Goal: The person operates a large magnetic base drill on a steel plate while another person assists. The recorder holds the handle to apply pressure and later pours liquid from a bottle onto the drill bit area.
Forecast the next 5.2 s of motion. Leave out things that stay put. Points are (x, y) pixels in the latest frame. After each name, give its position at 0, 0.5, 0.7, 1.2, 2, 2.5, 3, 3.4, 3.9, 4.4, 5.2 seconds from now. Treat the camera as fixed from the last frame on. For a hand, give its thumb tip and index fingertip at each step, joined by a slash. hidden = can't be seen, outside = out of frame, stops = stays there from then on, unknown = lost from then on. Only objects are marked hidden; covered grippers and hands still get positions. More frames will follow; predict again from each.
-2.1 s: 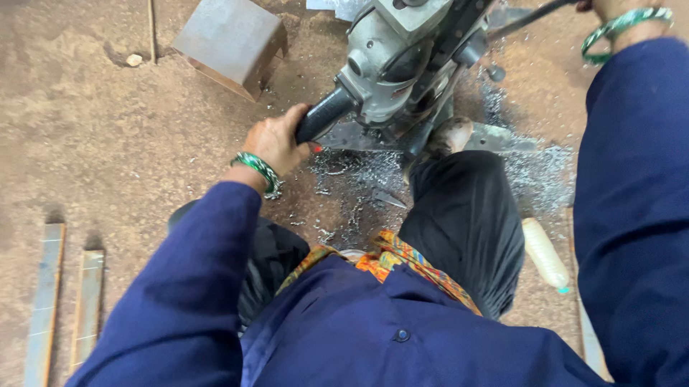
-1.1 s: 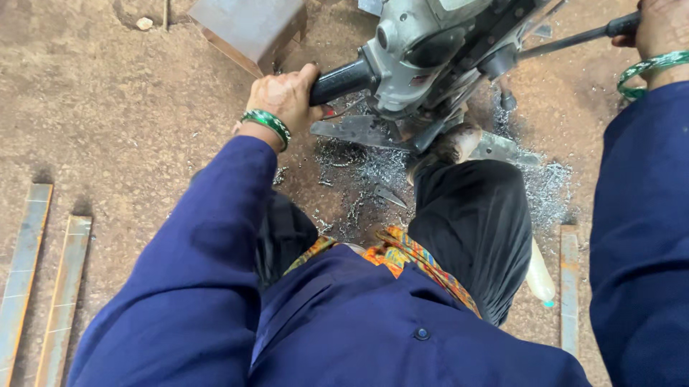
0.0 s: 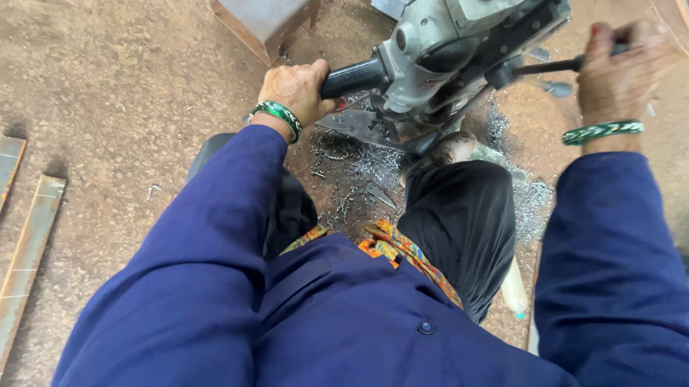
gray magnetic base drill: (458, 59) (459, 52) (454, 54) (455, 55) (454, 55) (453, 54) (460, 56) (455, 59) (459, 40) (461, 69) (501, 87)
left hand: (342, 103)/(323, 80) (337, 99)/(319, 75) (338, 101)/(317, 77) (339, 104)/(315, 81) (337, 95)/(316, 71) (340, 96)/(317, 71) (341, 100)/(320, 76) (333, 102)/(314, 76) (343, 107)/(325, 83) (361, 154)/(367, 134) (342, 142)/(344, 135)
right hand: (601, 30)/(613, 47) (565, 49)/(575, 60) (557, 56)/(567, 70) (508, 66)/(526, 77) (487, 75)/(504, 86) (491, 77)/(510, 86) (435, 111)/(445, 112) (437, 118)/(446, 110) (470, 122)/(466, 123) (452, 118)/(461, 107) (474, 120)/(487, 108)

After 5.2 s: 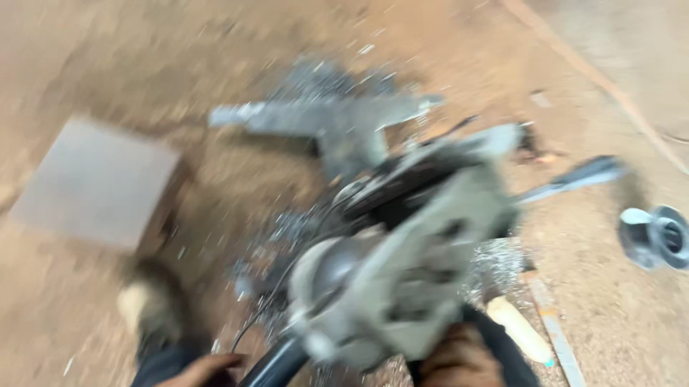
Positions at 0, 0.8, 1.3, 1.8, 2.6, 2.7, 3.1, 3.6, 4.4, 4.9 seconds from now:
gray magnetic base drill: (393, 258) (357, 233) (353, 242) (327, 252) (274, 348) (267, 362) (258, 340) (250, 311) (256, 309) (246, 306)
left hand: (234, 350)/(236, 319) (309, 185)/(311, 177) (308, 192)/(311, 186) (245, 222)/(243, 208) outside outside outside outside outside/(103, 373) outside/(97, 382)
right hand: (377, 317)/(386, 308) (362, 309)/(367, 295) (347, 320)/(353, 304) (349, 376)/(356, 357) (394, 324)/(413, 342) (434, 296)/(471, 303) (375, 301)/(388, 287) (286, 360)/(289, 355) outside/(277, 381) (268, 385)/(286, 363)

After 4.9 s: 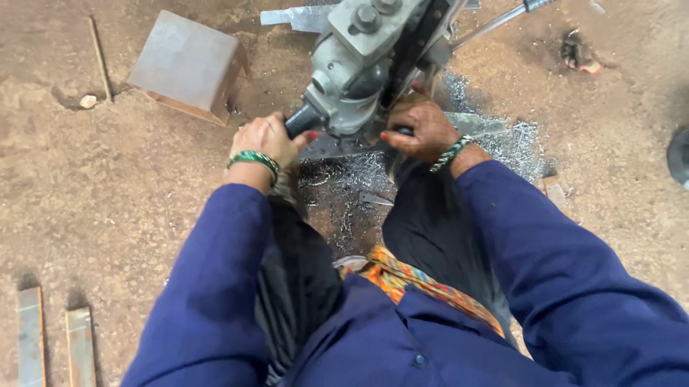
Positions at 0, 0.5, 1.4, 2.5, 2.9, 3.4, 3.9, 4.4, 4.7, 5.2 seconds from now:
right hand: (386, 141)/(397, 136) (387, 139)/(393, 135) (391, 118)/(401, 116) (377, 130)/(381, 123) (369, 124)/(379, 121) (376, 122)/(386, 119) stops

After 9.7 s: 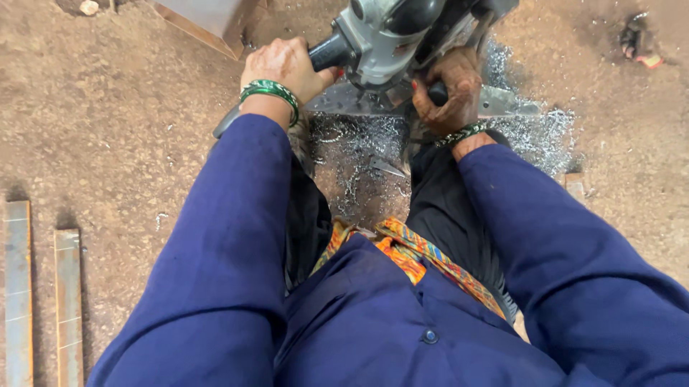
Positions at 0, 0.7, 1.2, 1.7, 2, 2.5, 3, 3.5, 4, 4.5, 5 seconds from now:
gray magnetic base drill: (413, 30) (414, 32) (412, 35) (412, 35) (411, 36) (409, 36) (409, 36) (407, 37) (407, 39) stops

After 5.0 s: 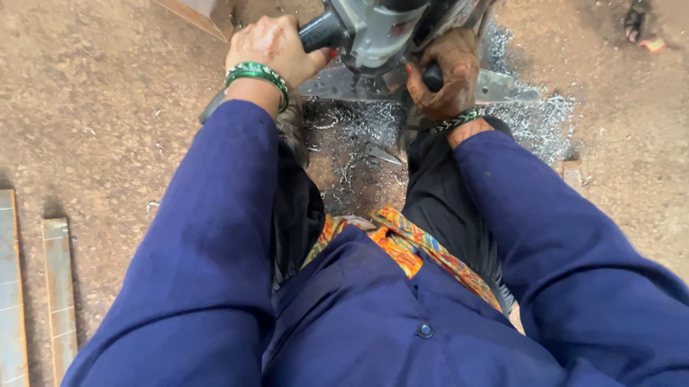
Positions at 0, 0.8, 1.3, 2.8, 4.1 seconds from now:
left hand: (331, 56)/(292, 40) (331, 55)/(292, 40) (329, 53)/(291, 39) (330, 51)/(297, 29) (329, 49)/(297, 25)

